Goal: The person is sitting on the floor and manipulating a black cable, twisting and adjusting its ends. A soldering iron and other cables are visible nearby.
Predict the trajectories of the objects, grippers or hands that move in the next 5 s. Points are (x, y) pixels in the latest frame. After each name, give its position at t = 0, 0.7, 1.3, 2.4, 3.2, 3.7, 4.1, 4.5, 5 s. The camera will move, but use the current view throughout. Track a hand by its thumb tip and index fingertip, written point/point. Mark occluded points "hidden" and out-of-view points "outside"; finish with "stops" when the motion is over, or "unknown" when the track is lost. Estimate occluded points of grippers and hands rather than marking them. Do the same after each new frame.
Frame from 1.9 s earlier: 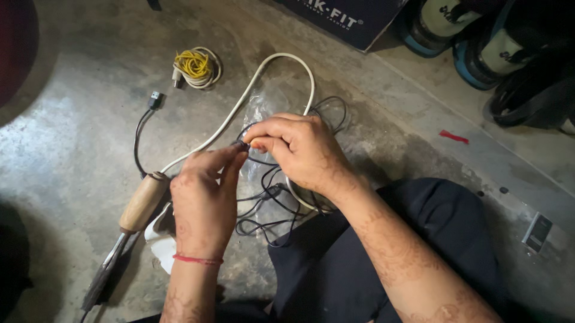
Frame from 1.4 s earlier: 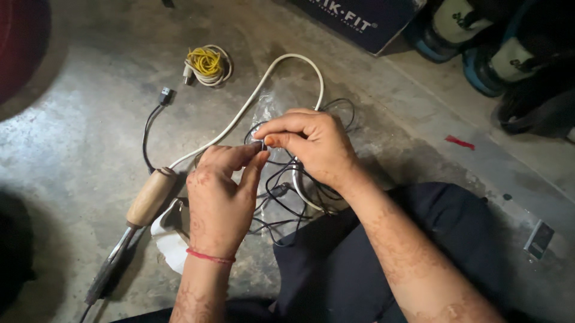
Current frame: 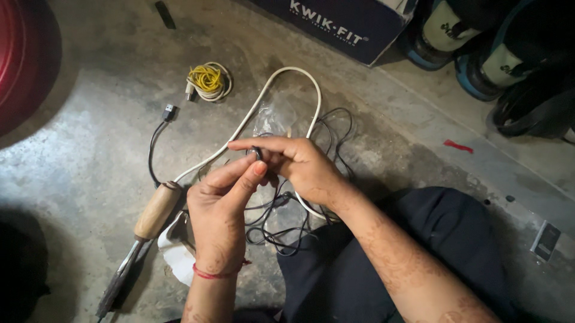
thin black cable: (257, 153) (246, 149) (243, 154) (255, 159) (264, 160) (264, 162) stops
left hand: (260, 170)/(260, 157) (247, 162)/(240, 150) (242, 161)/(233, 153) (250, 170)/(252, 160) (261, 175)/(263, 163) (260, 172)/(257, 165) (259, 173)/(258, 164) (258, 174)/(253, 167) (261, 176)/(263, 166)
right hand: (256, 168)/(232, 146) (250, 174)/(261, 191) (251, 178)/(258, 179) (264, 161)/(261, 148) (276, 166)/(256, 150) (276, 165)/(256, 153) (271, 166)/(257, 153) stops

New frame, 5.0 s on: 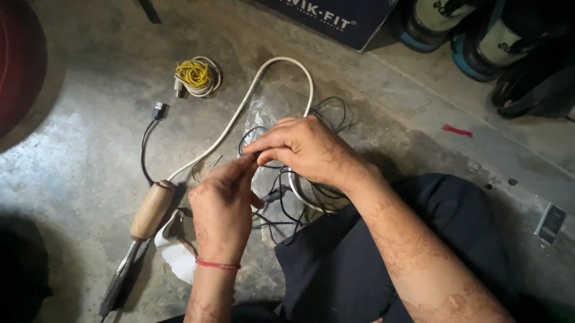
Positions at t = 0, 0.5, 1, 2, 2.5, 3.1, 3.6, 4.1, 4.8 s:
left hand: (253, 169)/(254, 159) (252, 166)/(250, 160) (249, 166)/(242, 164) (250, 169)/(250, 162) (249, 173)/(248, 150) (261, 168)/(236, 143) (263, 165)/(238, 152) (255, 165)/(239, 150) (241, 164)/(239, 143)
right hand: (262, 159)/(246, 147) (263, 157)/(245, 145) (264, 159)/(240, 150) (259, 163)/(246, 150) (263, 149)/(256, 142) (264, 143)/(256, 139) (263, 145)/(255, 140) (263, 142)/(256, 138) (261, 148)/(248, 139)

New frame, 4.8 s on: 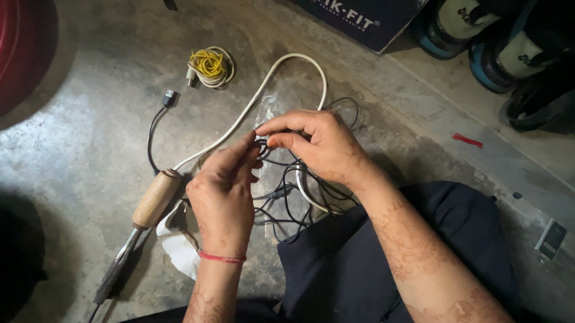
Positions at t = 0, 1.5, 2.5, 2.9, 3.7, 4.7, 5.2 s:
thin black cable: (263, 149) (269, 153) (253, 146) (251, 145) (259, 151) (266, 144) (258, 143)
left hand: (252, 155)/(251, 135) (261, 159)/(268, 149) (241, 144)/(234, 137) (243, 146)/(236, 141) (247, 156)/(247, 134) (257, 151)/(238, 114) (247, 144)/(234, 123)
right hand: (272, 141)/(260, 131) (274, 140)/(270, 134) (265, 162)/(260, 160) (269, 165)/(272, 167) (271, 140)/(263, 129) (269, 156)/(258, 158) (264, 158)/(270, 159)

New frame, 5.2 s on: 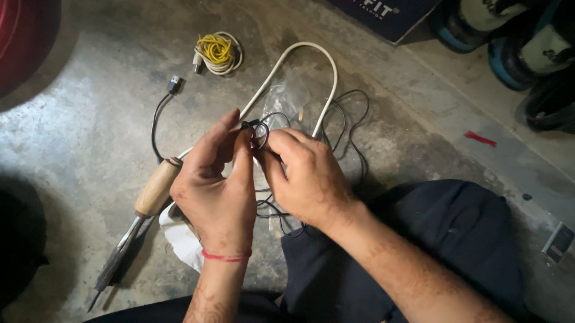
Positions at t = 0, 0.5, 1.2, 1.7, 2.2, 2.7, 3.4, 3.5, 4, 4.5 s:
thin black cable: (258, 134) (251, 135) (259, 134) (257, 140) (253, 144) (260, 152) (269, 153) (280, 145) (285, 146) (277, 129)
left hand: (246, 135)/(232, 111) (235, 136)/(225, 118) (246, 138)/(233, 120) (247, 141)/(241, 124) (245, 143)/(236, 134) (248, 147)/(242, 137) (252, 159)/(263, 137) (265, 157)/(270, 136) (292, 172)/(275, 128) (251, 147)/(243, 119)
right hand: (264, 149)/(271, 151) (263, 152)/(264, 145) (263, 153)/(258, 151) (264, 157)/(264, 159) (262, 157)/(243, 111) (270, 168)/(257, 133) (278, 157)/(274, 151) (282, 149)/(274, 145) (280, 145)/(286, 146) (280, 137)/(276, 118)

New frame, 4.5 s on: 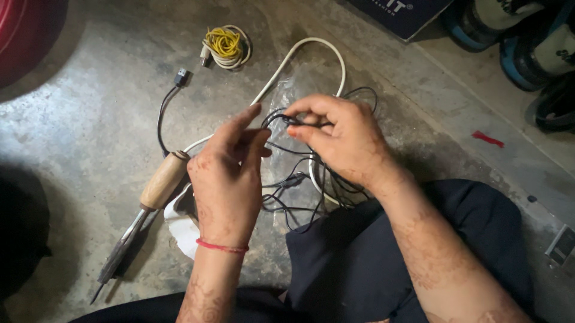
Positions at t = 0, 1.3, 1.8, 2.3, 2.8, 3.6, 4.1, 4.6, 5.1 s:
thin black cable: (289, 121) (281, 120) (281, 119) (305, 117) (283, 109) (259, 111) (278, 116) (284, 122) (286, 123)
left hand: (264, 137)/(257, 110) (247, 121)/(244, 118) (278, 137)/(269, 131) (294, 137)/(293, 128) (280, 124)/(283, 109) (262, 130)/(255, 104) (263, 145)/(275, 111) (281, 139)/(283, 123) (277, 128)/(279, 127)
right hand: (291, 130)/(288, 111) (285, 138)/(278, 135) (308, 91)/(301, 97) (346, 78)/(332, 76) (282, 143)/(276, 122) (275, 153)/(278, 156) (290, 131)/(286, 127) (293, 124)/(294, 110) (296, 122)/(287, 114)

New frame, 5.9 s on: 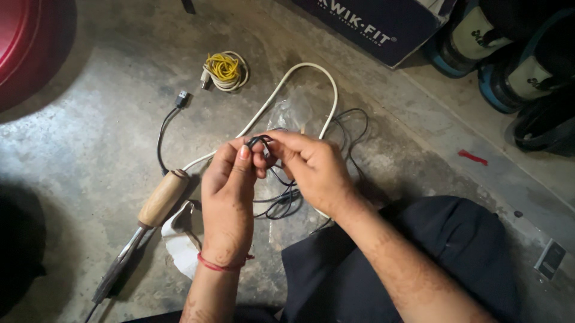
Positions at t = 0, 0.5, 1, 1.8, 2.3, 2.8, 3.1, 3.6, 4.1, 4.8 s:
thin black cable: (261, 142) (266, 142) (270, 143) (257, 145) (245, 153) (258, 145) (265, 160) (274, 169) (273, 162) (275, 168)
left hand: (244, 147)/(260, 143) (259, 151)/(270, 140) (268, 155)/(267, 141) (261, 151)/(266, 139) (245, 152)/(259, 145) (272, 151)/(273, 137) (257, 163)/(241, 123) (262, 187)/(258, 147) (268, 185)/(256, 148) (272, 172)/(274, 169)
right hand: (277, 147)/(264, 135) (263, 167)/(266, 139) (271, 158)/(265, 152) (268, 163)/(263, 158) (270, 163)/(258, 172) (270, 155)/(258, 156) (280, 165)/(273, 161) (284, 168)/(269, 157) (272, 165)/(263, 155) (279, 164)/(270, 157)

